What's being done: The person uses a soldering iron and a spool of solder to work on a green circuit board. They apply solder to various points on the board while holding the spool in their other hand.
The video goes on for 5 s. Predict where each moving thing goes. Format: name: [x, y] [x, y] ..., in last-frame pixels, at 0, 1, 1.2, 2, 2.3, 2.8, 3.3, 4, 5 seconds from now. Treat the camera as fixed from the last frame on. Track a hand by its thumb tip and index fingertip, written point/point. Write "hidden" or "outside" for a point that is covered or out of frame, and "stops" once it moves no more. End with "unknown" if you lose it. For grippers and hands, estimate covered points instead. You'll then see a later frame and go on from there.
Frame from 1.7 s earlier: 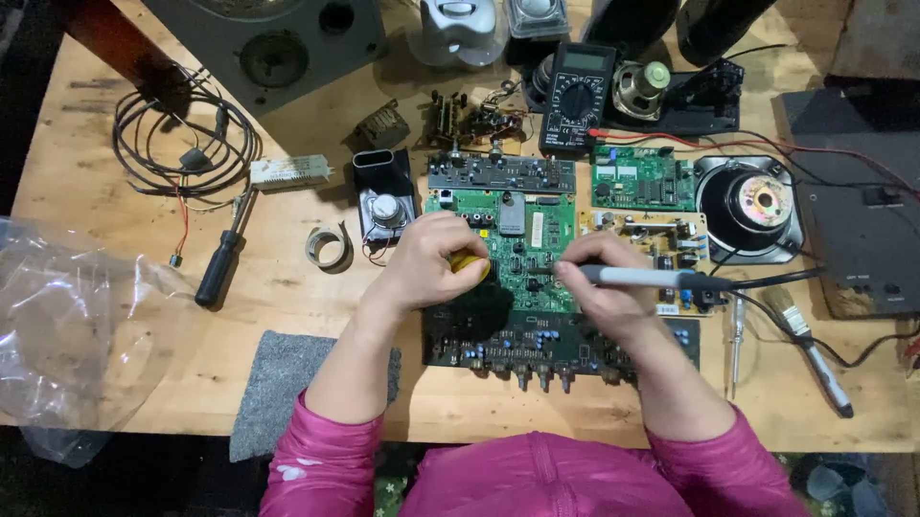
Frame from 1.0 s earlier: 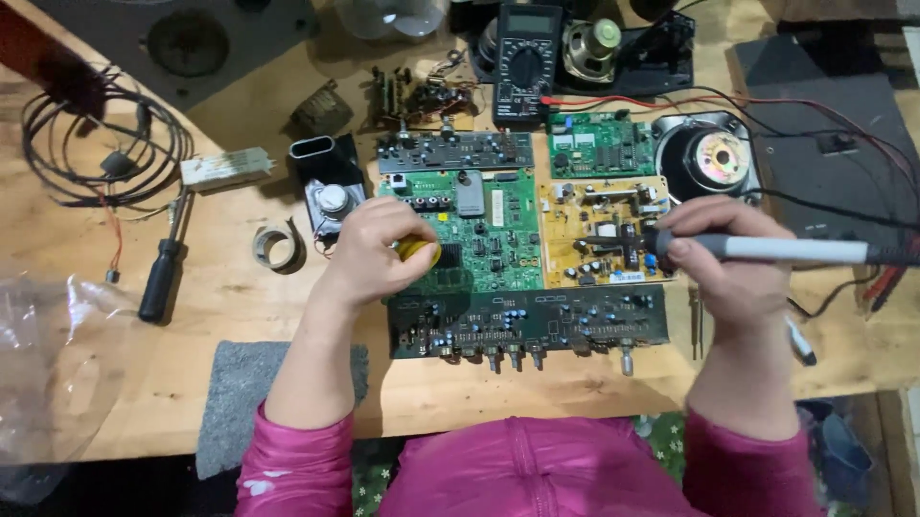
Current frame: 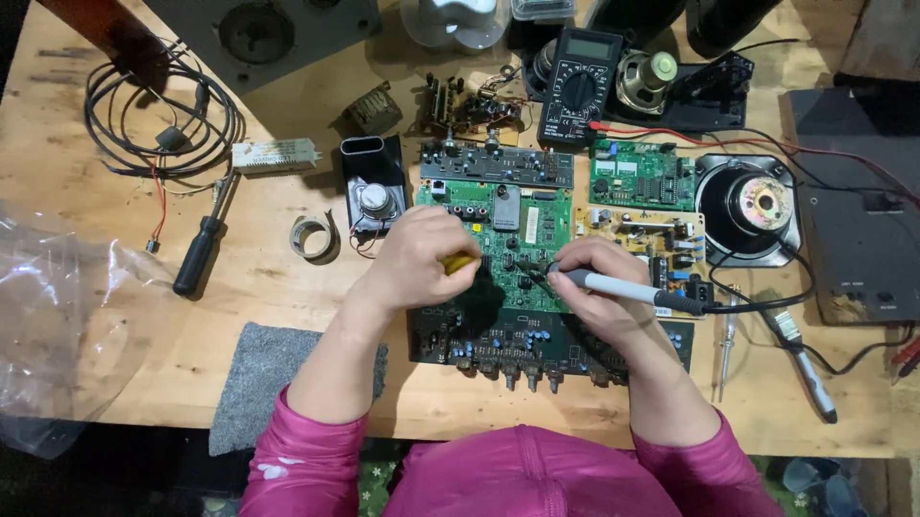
yellow solder spool: [460, 263] hidden hidden hidden hidden hidden hidden hidden [480, 300]
left hand: [478, 261]/[474, 261] [501, 289]/[487, 299] [500, 289]/[486, 299] [501, 289]/[487, 299] [496, 287]/[485, 297] [499, 288]/[487, 298] [499, 286]/[487, 296] [495, 287]/[488, 297] [494, 285]/[482, 292]

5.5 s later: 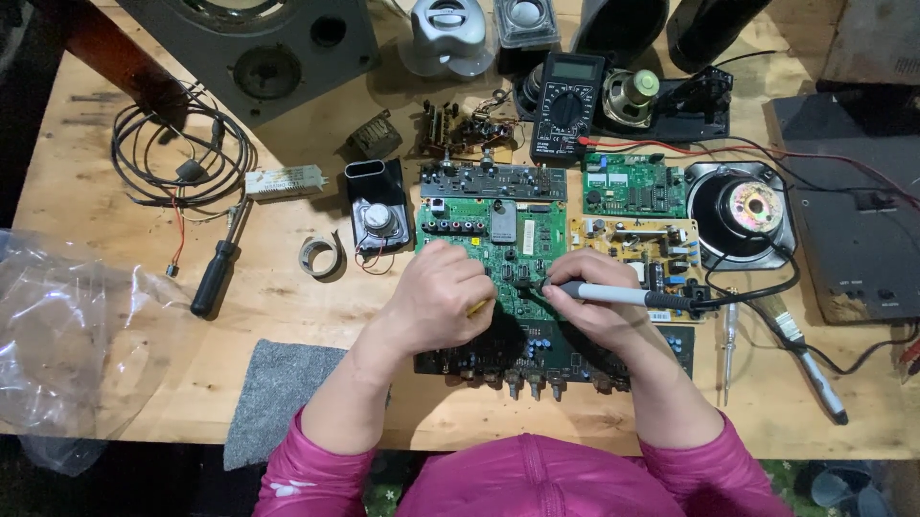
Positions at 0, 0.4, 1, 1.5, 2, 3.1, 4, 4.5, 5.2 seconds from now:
grey soldering iron: [604, 293] [607, 292] [622, 285] [617, 286] [621, 286] [621, 284] [624, 284] [622, 284] [622, 303]
yellow solder spool: [476, 306] [477, 307] [483, 307] [484, 307] [486, 306] [486, 306] [487, 307] [489, 307] [493, 315]
left hand: [492, 295]/[477, 299] [492, 295]/[479, 301] [496, 295]/[483, 302] [495, 294]/[484, 301] [498, 294]/[485, 303] [502, 295]/[484, 302] [504, 297]/[491, 302] [503, 299]/[492, 303] [509, 307]/[497, 307]
right hand: [546, 285]/[551, 285] [548, 283]/[553, 286] [557, 277]/[564, 283] [554, 279]/[561, 283] [560, 278]/[565, 283] [561, 274]/[567, 283] [565, 274]/[570, 285] [565, 275]/[570, 284] [564, 290]/[568, 302]

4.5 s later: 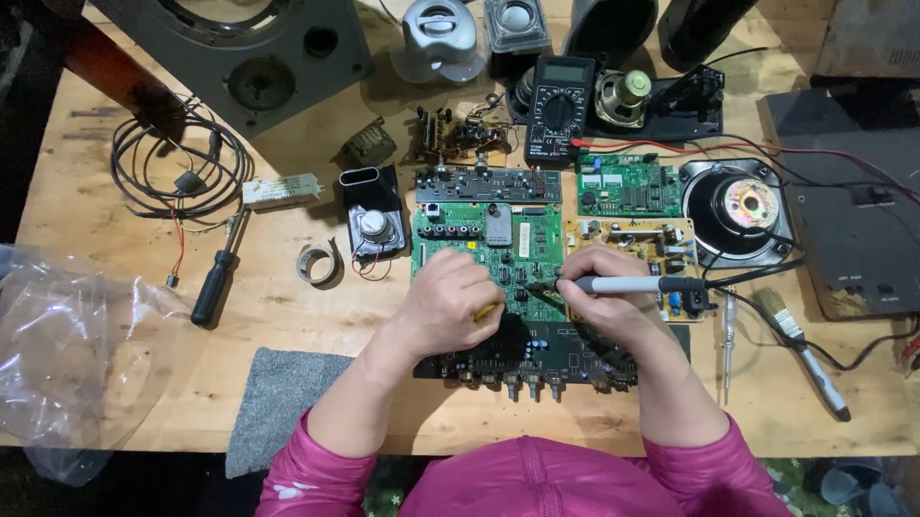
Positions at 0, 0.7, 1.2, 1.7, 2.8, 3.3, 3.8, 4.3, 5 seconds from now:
grey soldering iron: [617, 284] [617, 303] [611, 319] [604, 318] [602, 316] [599, 321] [611, 319] [623, 315] [606, 307]
right hand: [560, 277]/[564, 286] [559, 292]/[563, 303] [549, 304]/[551, 311] [548, 302]/[546, 309] [547, 300]/[548, 309] [546, 302]/[544, 309] [550, 303]/[549, 310] [559, 297]/[560, 306] [554, 288]/[552, 302]

